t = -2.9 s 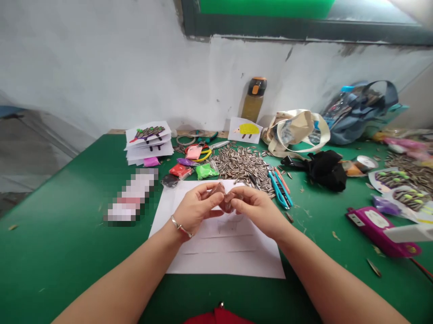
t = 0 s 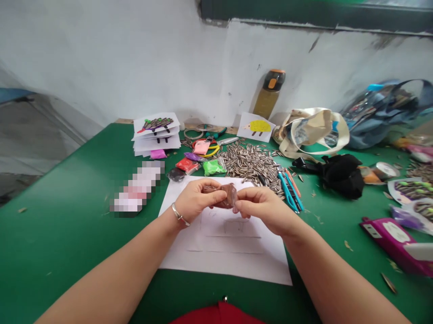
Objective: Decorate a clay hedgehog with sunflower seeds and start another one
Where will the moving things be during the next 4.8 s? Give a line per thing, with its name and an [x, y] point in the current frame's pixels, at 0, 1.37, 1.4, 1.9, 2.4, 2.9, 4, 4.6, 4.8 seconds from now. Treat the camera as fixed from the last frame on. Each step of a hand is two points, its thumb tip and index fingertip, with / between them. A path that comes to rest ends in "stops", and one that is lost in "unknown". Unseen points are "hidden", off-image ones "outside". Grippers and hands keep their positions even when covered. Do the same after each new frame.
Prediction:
left hand: [231, 194]/[225, 193] [232, 200]/[227, 196] [233, 200]/[227, 196] [232, 196]/[228, 195] [230, 191]/[227, 198] [233, 199]/[232, 201] [234, 197]/[226, 197] [233, 195]/[223, 202] [231, 195]/[231, 198]
right hand: [235, 207]/[234, 211] [238, 207]/[238, 215] [238, 207]/[238, 215] [241, 203]/[246, 208] [242, 203]/[244, 208] [238, 205]/[242, 212] [235, 209]/[232, 210] [236, 209]/[231, 187] [236, 208]/[235, 193]

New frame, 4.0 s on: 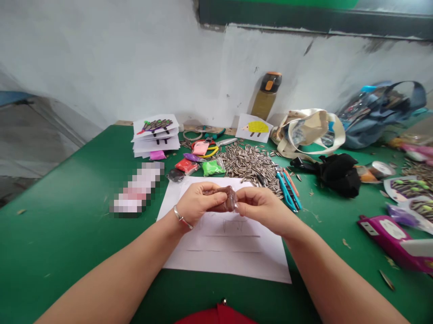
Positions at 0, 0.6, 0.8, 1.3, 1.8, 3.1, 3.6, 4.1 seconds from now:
right hand: [234, 208]/[232, 209] [235, 207]/[230, 186] [236, 207]/[234, 192] [237, 202]/[232, 190] [234, 202]/[226, 190] [233, 209]/[228, 206] [228, 209]/[221, 199] [234, 215]/[238, 214]

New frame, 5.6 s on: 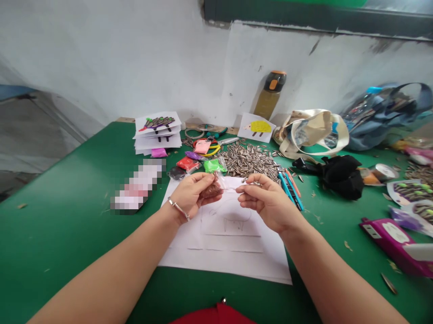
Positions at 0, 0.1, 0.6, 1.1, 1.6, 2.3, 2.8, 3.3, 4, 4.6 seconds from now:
plastic bag of brown clay: [214, 186] [216, 189] [210, 182] [202, 170] [194, 164] [194, 161] [195, 169] stops
left hand: [218, 175]/[215, 182] [221, 178]/[219, 183] [209, 166]/[213, 173] [198, 160]/[199, 162] [195, 160]/[192, 155] [198, 163]/[193, 152] [207, 172]/[204, 154] [223, 181]/[226, 182] [204, 167]/[240, 180] [233, 186]/[251, 191]
right hand: [244, 186]/[248, 184] [243, 191]/[244, 183] [237, 205]/[231, 192] [248, 179]/[243, 187] [245, 187]/[241, 185] [245, 181]/[239, 184] [240, 192]/[238, 186] [246, 182]/[246, 180] [210, 230]/[217, 183] [230, 201]/[236, 168]

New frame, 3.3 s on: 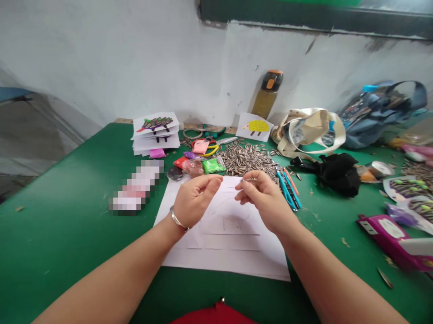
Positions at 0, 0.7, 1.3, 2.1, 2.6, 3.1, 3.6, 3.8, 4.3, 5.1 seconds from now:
piece of brown clay: [242, 184] [240, 189] [238, 194] [234, 190] [231, 192] [232, 194] [233, 194] [234, 195] [232, 193] [232, 198]
left hand: [221, 181]/[224, 181] [203, 167]/[239, 180] [232, 185]/[249, 190] [236, 190]/[237, 190] [237, 195]/[235, 193] [235, 189]/[229, 180] [237, 196]/[234, 200] [238, 198]/[234, 197] [235, 194]/[230, 199] [237, 199]/[235, 205]
right hand: [244, 182]/[244, 179] [209, 230]/[215, 183] [229, 201]/[234, 168] [236, 196]/[226, 189] [233, 197]/[230, 192] [236, 195]/[232, 195] [234, 195]/[232, 201] [234, 196]/[235, 205] [233, 194]/[234, 201] [234, 196]/[238, 209]

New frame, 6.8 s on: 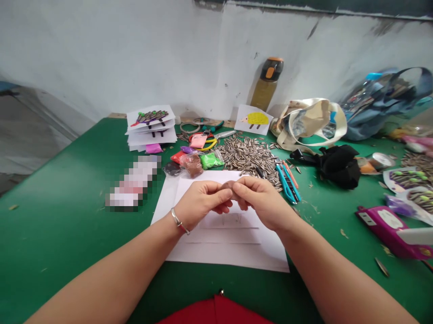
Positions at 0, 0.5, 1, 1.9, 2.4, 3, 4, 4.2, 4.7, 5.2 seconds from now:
left hand: [238, 191]/[233, 202] [230, 187]/[228, 194] [230, 181]/[231, 187] [233, 185]/[234, 196] [234, 190]/[235, 193] [236, 198]/[227, 174] [235, 189]/[230, 197] [233, 190]/[226, 199] [234, 194]/[231, 193] [233, 189]/[229, 193]
right hand: [234, 183]/[236, 197] [233, 184]/[232, 196] [230, 196]/[239, 203] [230, 198]/[235, 210] [232, 197]/[238, 209] [233, 189]/[235, 198] [234, 188]/[233, 197] [235, 186]/[233, 202] [234, 194]/[239, 201] [237, 190]/[236, 202]

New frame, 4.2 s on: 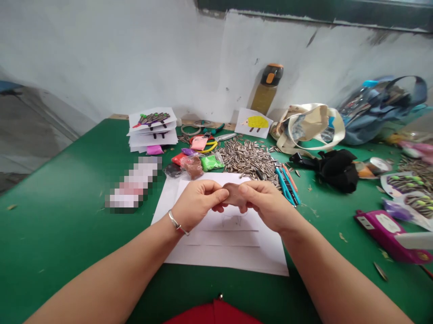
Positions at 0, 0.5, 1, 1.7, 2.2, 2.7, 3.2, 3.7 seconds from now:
left hand: [234, 192]/[226, 201] [235, 196]/[232, 195] [233, 191]/[230, 195] [235, 194]/[232, 193] [232, 191]/[227, 197] [230, 185]/[225, 195] [228, 178]/[233, 187] [232, 191]/[226, 200]
right hand: [236, 188]/[234, 203] [235, 196]/[240, 203] [237, 192]/[236, 204] [233, 201]/[233, 204] [236, 200]/[234, 202] [240, 195]/[237, 201] [241, 190]/[242, 198] [244, 195]/[235, 203]

